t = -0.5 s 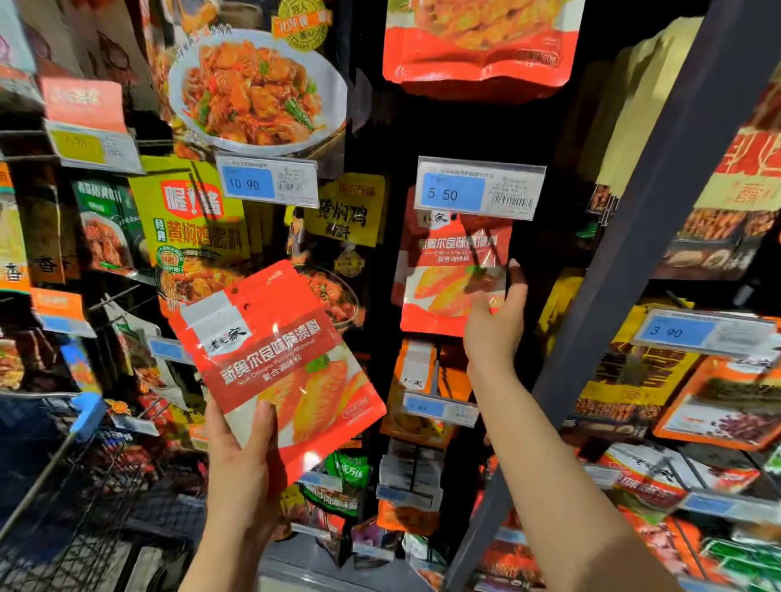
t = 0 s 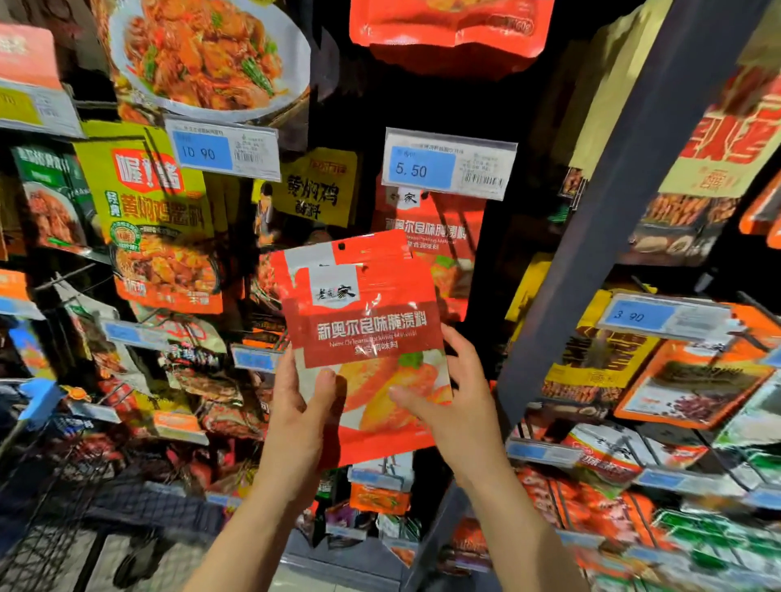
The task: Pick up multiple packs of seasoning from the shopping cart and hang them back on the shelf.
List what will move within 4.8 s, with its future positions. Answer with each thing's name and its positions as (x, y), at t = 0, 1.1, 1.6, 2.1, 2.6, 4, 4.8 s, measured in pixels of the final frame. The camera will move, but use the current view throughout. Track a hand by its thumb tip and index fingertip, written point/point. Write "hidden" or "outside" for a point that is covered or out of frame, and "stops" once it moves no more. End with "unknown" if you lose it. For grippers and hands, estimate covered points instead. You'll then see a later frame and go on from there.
red seasoning packet: (372, 345) (412, 294) (418, 288) (420, 254) (425, 245) hidden hidden
red seasoning packet: hidden (283, 322) (290, 326) (253, 341) (335, 340) (407, 270) (417, 235)
red seasoning packet: hidden hidden (219, 324) (166, 342) (254, 335) (265, 345) (371, 344)
left hand: (333, 366)/(324, 338) (258, 364)/(249, 332) (265, 367)/(256, 333) (215, 374)/(194, 343) (291, 373)/(272, 335) (235, 371)/(221, 335) (342, 367)/(331, 323)
right hand: (387, 387)/(434, 322) (445, 322)/(475, 278) (454, 310)/(493, 267) (456, 273)/(475, 231) (381, 340)/(424, 296) (431, 291)/(475, 247) (380, 380)/(433, 315)

